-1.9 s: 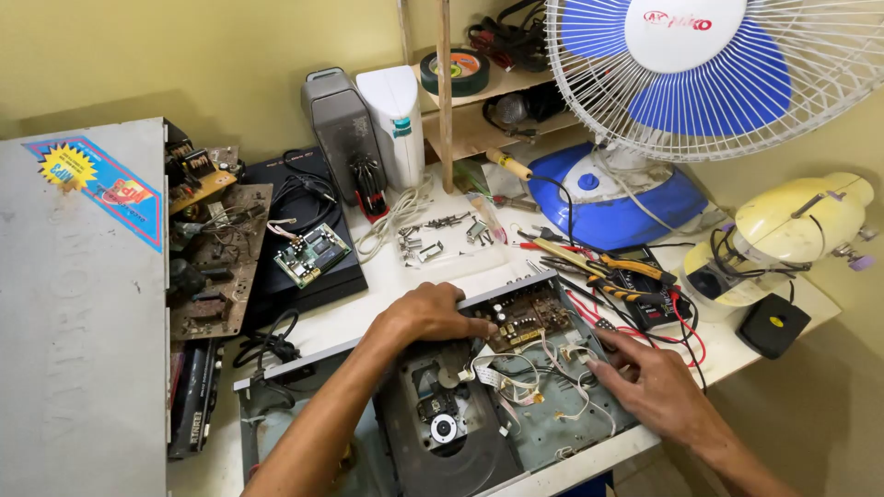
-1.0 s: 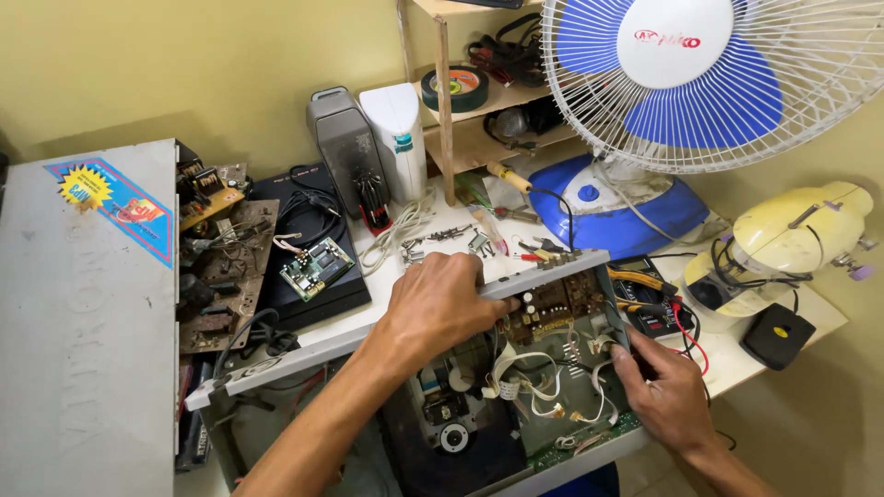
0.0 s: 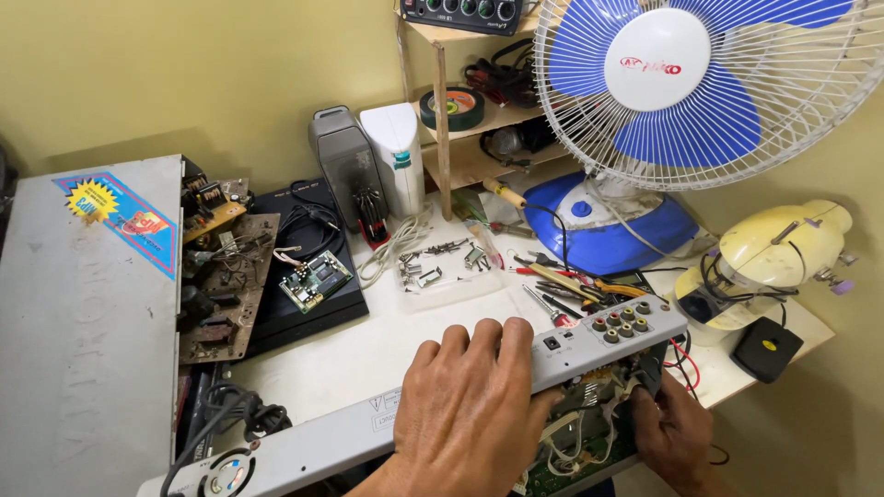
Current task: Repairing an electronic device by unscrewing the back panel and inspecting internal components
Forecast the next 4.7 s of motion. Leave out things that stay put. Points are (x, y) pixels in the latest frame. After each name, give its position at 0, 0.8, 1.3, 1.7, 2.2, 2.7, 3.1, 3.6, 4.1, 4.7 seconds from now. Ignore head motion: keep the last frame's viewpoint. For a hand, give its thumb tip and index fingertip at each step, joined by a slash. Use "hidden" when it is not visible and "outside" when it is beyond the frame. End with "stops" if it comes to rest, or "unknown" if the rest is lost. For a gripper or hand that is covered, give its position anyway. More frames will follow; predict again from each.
open silver DVD player: (435, 439) (486, 444) (427, 423) (423, 398) stops
left hand: (560, 400)/(518, 345) (576, 431)/(538, 376) (535, 367)/(506, 331) (483, 308)/(459, 286) (474, 304)/(455, 286) (470, 303)/(454, 289) (471, 304)/(454, 288) (471, 305)/(457, 289) (472, 304)/(457, 289) (477, 310)/(463, 290)
right hand: (646, 390)/(647, 368) (653, 401)/(662, 384) (629, 384)/(637, 349) (594, 361)/(599, 326) (585, 357)/(588, 324) (581, 354)/(581, 325) (581, 356)/(582, 326) (583, 357)/(584, 327) (583, 357)/(584, 328) (596, 358)/(598, 328)

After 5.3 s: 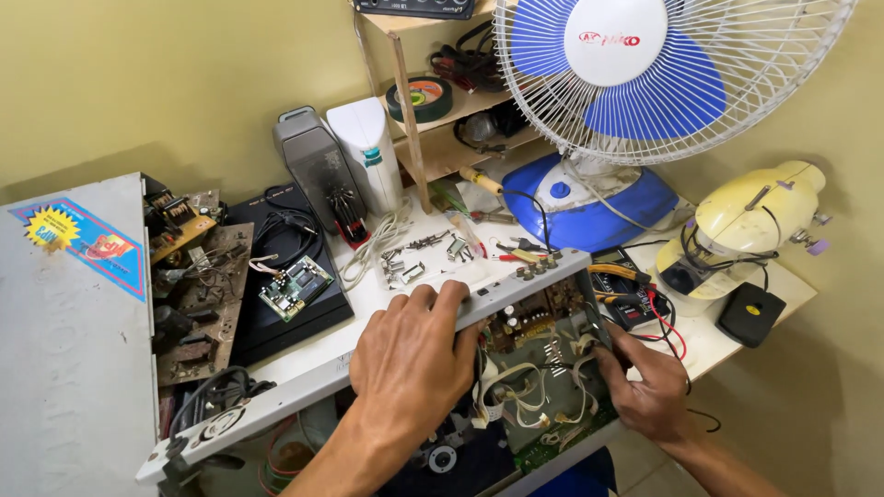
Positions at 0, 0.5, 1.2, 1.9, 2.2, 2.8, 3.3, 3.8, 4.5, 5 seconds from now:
open silver DVD player: (407, 407) (444, 429) (479, 436) (481, 435) (480, 436) (480, 437) (456, 431) (451, 429) (409, 406) (412, 400)
left hand: (480, 323)/(460, 299) (527, 371)/(503, 339) (547, 385)/(509, 394) (538, 413)/(517, 358) (538, 427)/(522, 362) (537, 412)/(522, 357) (530, 406)/(514, 346) (523, 402)/(533, 332) (458, 311)/(465, 275) (436, 313)/(443, 287)
right hand: (598, 353)/(607, 324) (629, 368)/(622, 368) (638, 376)/(629, 379) (636, 376)/(626, 368) (638, 376)/(634, 384) (636, 376)/(628, 377) (630, 369)/(622, 371) (627, 368)/(619, 370) (589, 347)/(592, 314) (566, 341)/(563, 313)

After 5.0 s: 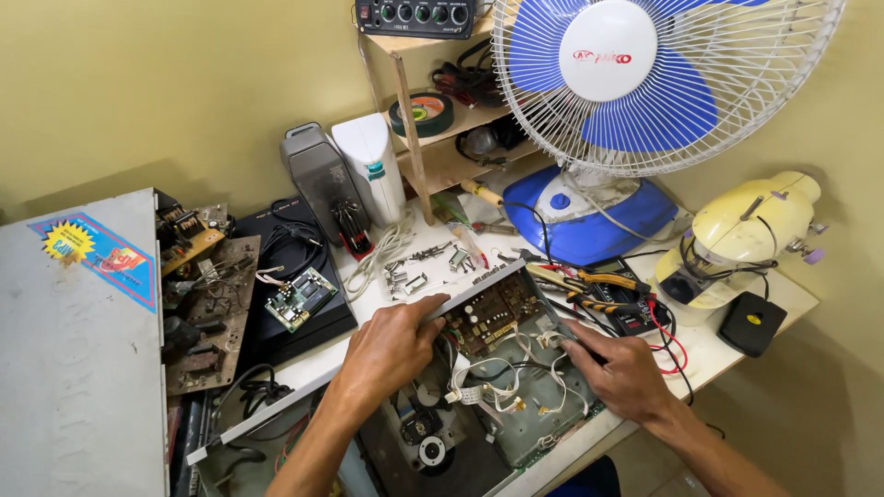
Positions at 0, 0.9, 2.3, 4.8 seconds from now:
open silver DVD player: (414, 411) (421, 416) (431, 414) (429, 432)
right hand: (566, 351)/(564, 323) (556, 345)/(552, 339) (562, 338)/(561, 329) (570, 367)/(553, 329)

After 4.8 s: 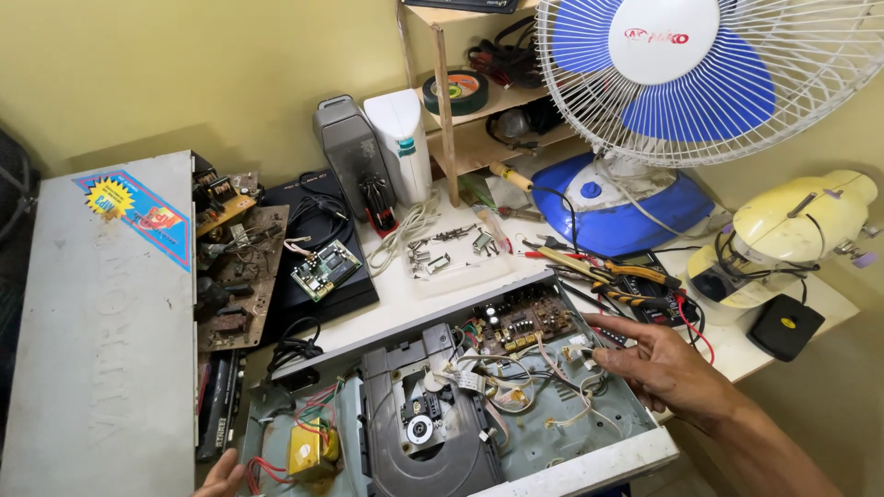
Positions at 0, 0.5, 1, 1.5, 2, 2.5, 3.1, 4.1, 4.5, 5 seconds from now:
yellow and black pliers: (622, 282) (622, 282) (622, 282) (622, 282) (622, 282) (619, 284) (615, 283) (623, 282) (630, 283) (650, 344)
pale yellow utility knife: (568, 261) (568, 261) (568, 261) (568, 261) (568, 261) (570, 262) (547, 277) stops
right hand: (596, 355)/(579, 316) (593, 360)/(578, 317) (585, 369)/(575, 332) (591, 332)/(577, 326) (579, 295)/(565, 288) (619, 286)/(611, 277) (630, 278)/(619, 263) (615, 310)/(631, 291) (634, 287)/(675, 316) (667, 348)/(649, 357)

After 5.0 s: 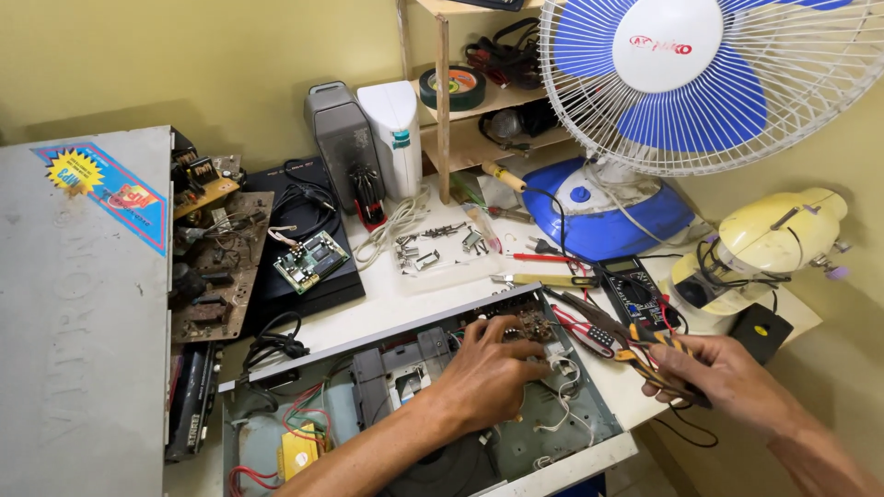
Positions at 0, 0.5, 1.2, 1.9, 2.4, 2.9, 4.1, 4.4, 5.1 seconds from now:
yellow and black pliers: (635, 348) (625, 383) (610, 393) (606, 369) stops
left hand: (512, 396)/(552, 372) (558, 408)/(576, 376) (560, 431)/(579, 364) (560, 426)/(573, 352) (571, 427)/(573, 353) (568, 426)/(574, 348) (533, 340)/(539, 280) (534, 332)/(546, 283) (542, 328)/(546, 302)
right hand: (654, 352)/(636, 360) (639, 420)/(661, 409) (615, 434)/(635, 421) (626, 402)/(627, 389) (626, 410)/(619, 382) (626, 396)/(621, 379) (589, 404)/(615, 371) (595, 398)/(614, 372) (596, 388)/(612, 363)

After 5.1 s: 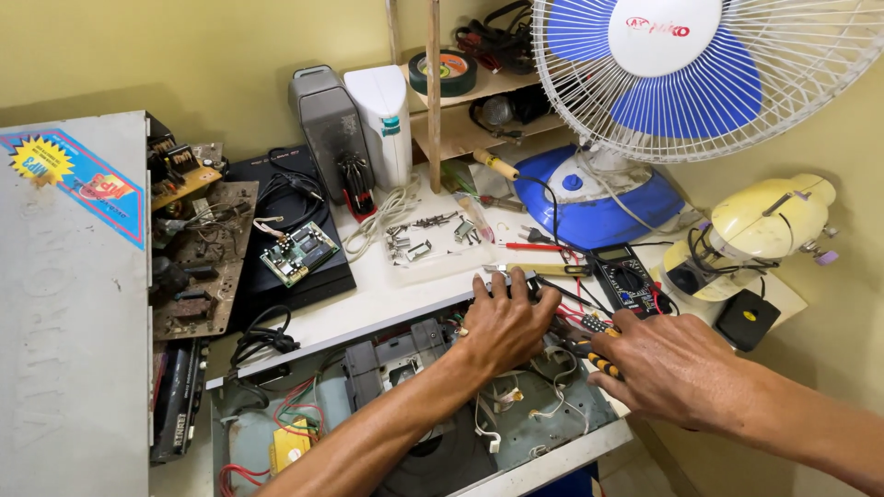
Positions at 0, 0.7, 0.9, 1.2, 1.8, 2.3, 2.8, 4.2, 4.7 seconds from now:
yellow and black pliers: (601, 352) (599, 347) (602, 347) (625, 340) (627, 267) (587, 260) (597, 264) stops
left hand: (536, 318)/(539, 292) (547, 307)/(540, 294) (552, 310)/(541, 299) (544, 307)/(540, 296) (532, 321)/(537, 283) (529, 325)/(533, 278) (530, 328)/(533, 276) (487, 298)/(486, 289) (489, 295)/(486, 287)
right hand: (591, 378)/(606, 352) (594, 375)/(609, 349) (599, 375)/(619, 350) (622, 363)/(642, 356) (619, 281)/(627, 271) (582, 294)/(583, 267) (554, 293)/(530, 265) (547, 328)/(535, 281) (550, 313)/(539, 260)

